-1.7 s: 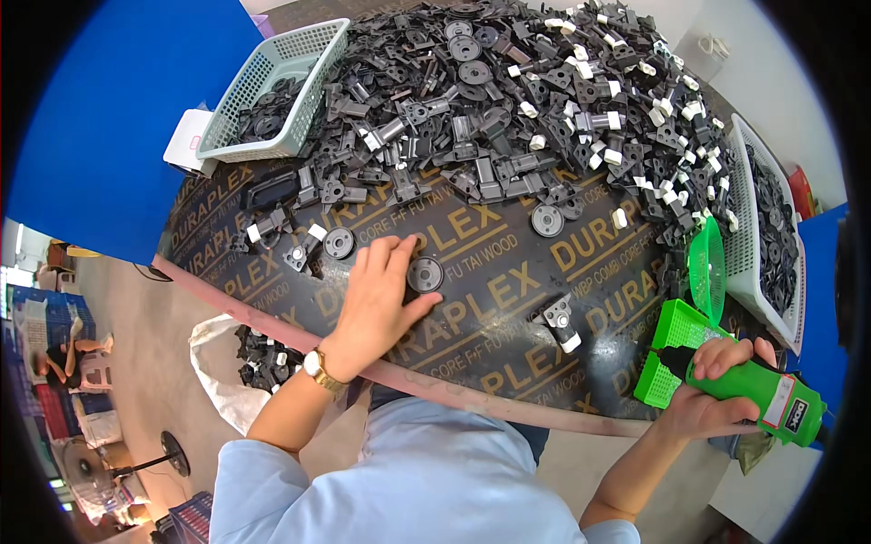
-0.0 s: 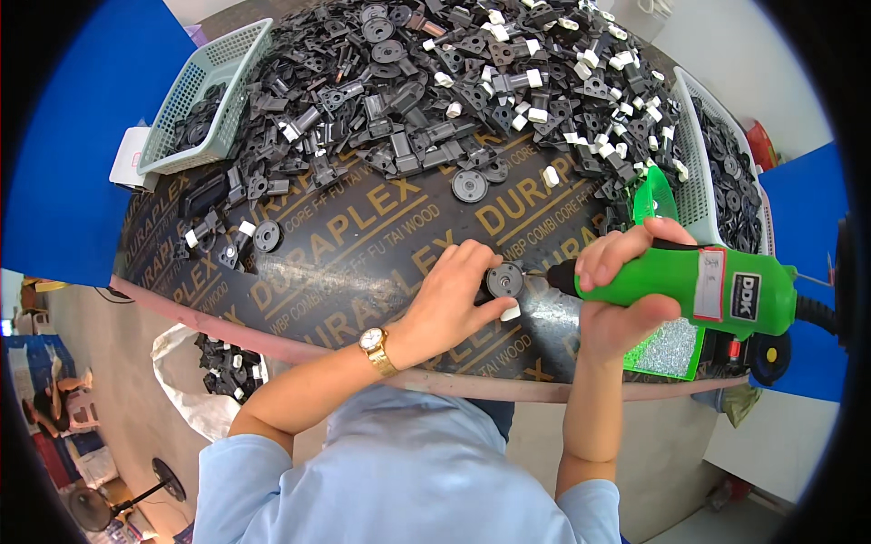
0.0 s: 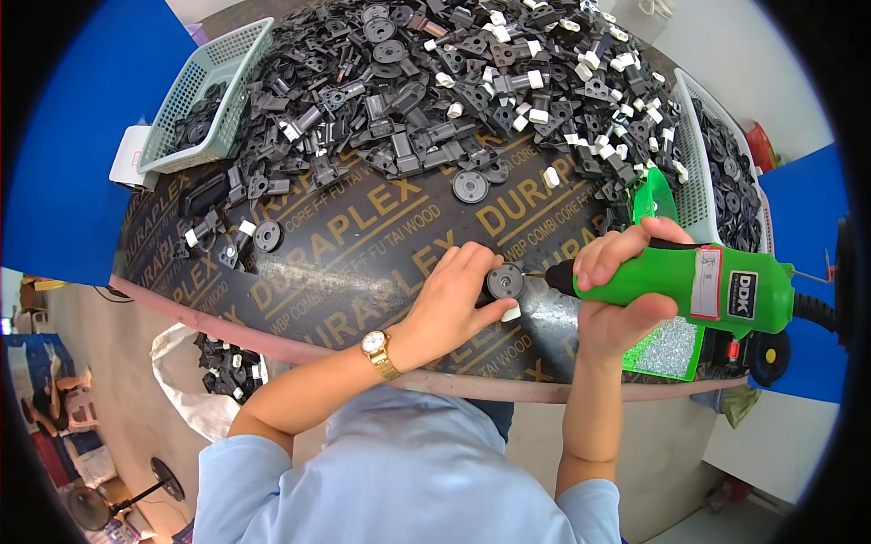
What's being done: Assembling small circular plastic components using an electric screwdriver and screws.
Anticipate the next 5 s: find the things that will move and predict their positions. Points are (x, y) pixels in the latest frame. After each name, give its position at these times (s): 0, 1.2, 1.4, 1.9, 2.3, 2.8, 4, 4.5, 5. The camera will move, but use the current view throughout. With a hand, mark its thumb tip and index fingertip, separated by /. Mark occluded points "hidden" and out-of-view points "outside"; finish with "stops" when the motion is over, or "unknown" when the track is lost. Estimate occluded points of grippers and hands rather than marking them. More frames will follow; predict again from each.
green electric screwdriver: (678, 283) (699, 319) (698, 319) (661, 270) (645, 261) (729, 327) (741, 319) (671, 305) (653, 281)
round black plastic disc: (505, 282) (513, 280) (513, 277) (512, 278) (514, 279) (509, 280) (518, 291) (528, 297) (530, 297)
black bracket with white tip: (505, 302) (507, 300) (507, 297) (508, 299) (509, 298) (506, 300) (511, 312) (518, 316) (520, 316)
left hand: (507, 305)/(497, 266) (508, 302)/(511, 259) (509, 301)/(511, 258) (509, 301)/(509, 260) (510, 303)/(510, 260) (508, 303)/(509, 262) (515, 319)/(520, 273) (522, 324)/(532, 275) (526, 323)/(534, 277)
right hand: (680, 329)/(649, 213) (702, 365)/(684, 249) (699, 365)/(679, 248) (648, 302)/(628, 200) (587, 273)/(599, 205) (727, 353)/(720, 255) (747, 329)/(740, 278) (651, 377)/(639, 234) (607, 327)/(607, 227)

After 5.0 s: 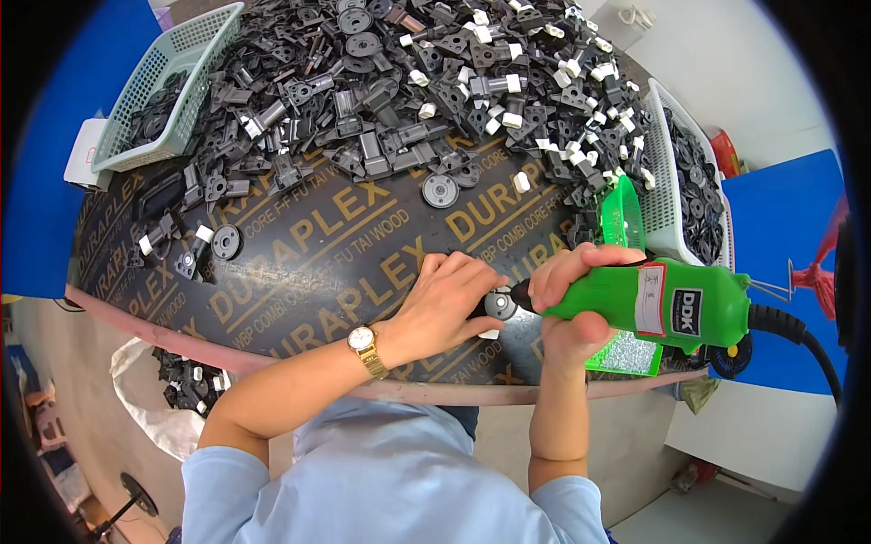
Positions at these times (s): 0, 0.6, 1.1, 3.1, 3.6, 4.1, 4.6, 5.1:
green electric screwdriver: (637, 299) (640, 328) (642, 321) (638, 348) (633, 355) (643, 355) (654, 365) (639, 336)
right hand: (596, 345)/(590, 243) (613, 377)/(613, 255) (632, 370)/(614, 252) (648, 434)/(626, 285) (638, 439)/(624, 297) (668, 444)/(645, 290) (683, 458)/(682, 309) (669, 411)/(651, 289)

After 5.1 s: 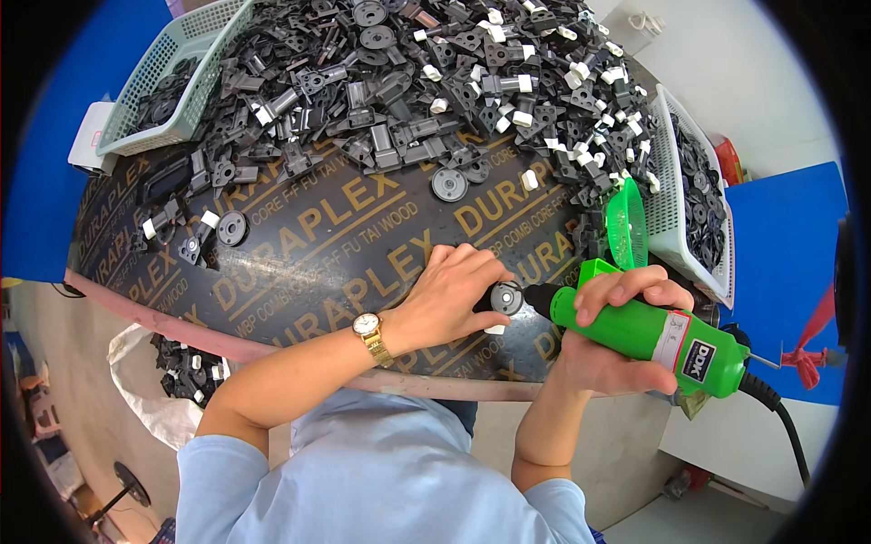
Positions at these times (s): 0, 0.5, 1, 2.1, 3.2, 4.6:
green electric screwdriver: (645, 332) (644, 333) (646, 319) (661, 350) (666, 356) (646, 324)
left hand: (504, 323)/(508, 280) (503, 323)/(507, 282) (504, 322)/(506, 282) (501, 309)/(503, 290) (500, 311)/(504, 301) (498, 327)/(510, 279)
right hand: (673, 406)/(657, 287) (673, 409)/(653, 284) (674, 399)/(649, 267) (685, 439)/(683, 296) (699, 448)/(698, 306) (617, 295)/(654, 269)

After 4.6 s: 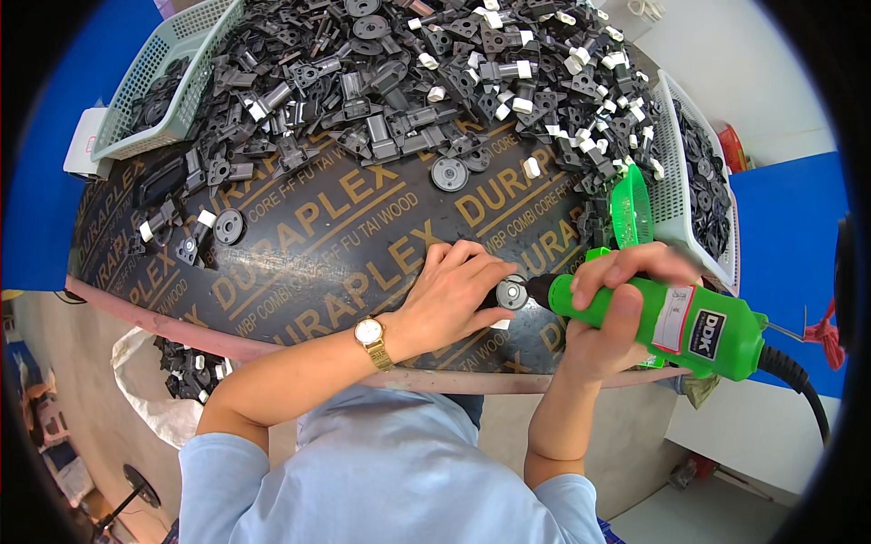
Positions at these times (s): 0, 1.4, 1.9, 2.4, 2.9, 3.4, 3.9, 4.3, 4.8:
green electric screwdriver: (656, 318) (690, 311) (716, 336) (706, 313) (715, 322) (664, 340) (641, 290) (688, 351) (715, 337)
round black plastic disc: (512, 292) (507, 286) (489, 292) (487, 290) (490, 291) (494, 293) (496, 291) (494, 291) hidden
black bracket with white tip: (502, 313) (505, 308) (507, 291) (505, 287) (508, 289) (511, 289) (511, 288) (506, 284) hidden
left hand: (503, 320)/(515, 270) (503, 314)/(501, 272) (493, 318)/(499, 272) (491, 325)/(494, 270) (494, 318)/(502, 269) (494, 315)/(509, 269) (495, 317)/(507, 273) (494, 319)/(493, 276) (190, 389)/(179, 383)
right hand: (627, 288)/(664, 260) (673, 326)/(680, 250) (724, 347)/(718, 296) (712, 325)/(701, 282) (718, 321)/(715, 287) (641, 399)/(639, 273) (580, 320)/(586, 233) (678, 387)/(679, 275) (724, 342)/(716, 297)

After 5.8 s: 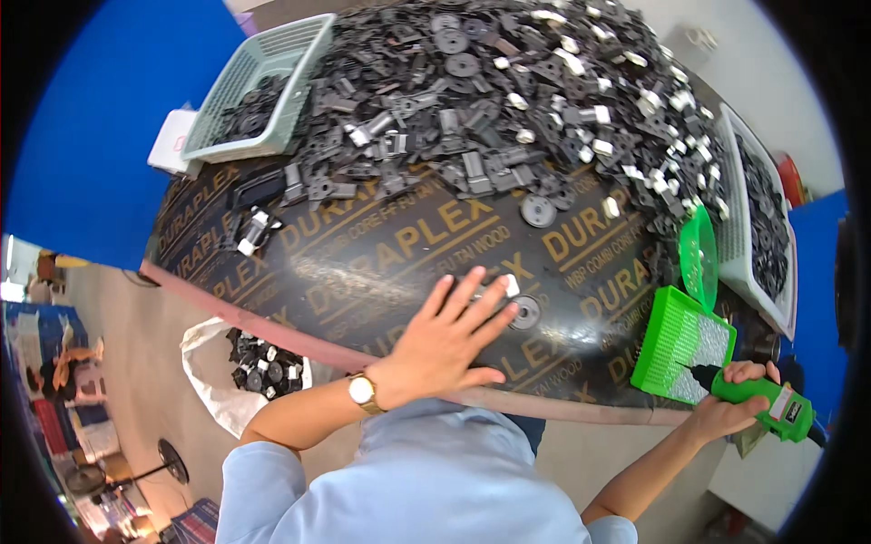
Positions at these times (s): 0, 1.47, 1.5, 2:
green electric screwdriver: (758, 400) (729, 407) (729, 407) (731, 399)
black bracket with white tip: (495, 292) (529, 303) (529, 303) (541, 302)
left hand: (501, 375)/(510, 305) (546, 378)/(577, 332) (542, 376)/(575, 330) (518, 336)/(545, 274)
right hand: (767, 409)/(768, 360) (718, 432)/(729, 355) (719, 432)/(731, 355) (724, 424)/(734, 349)

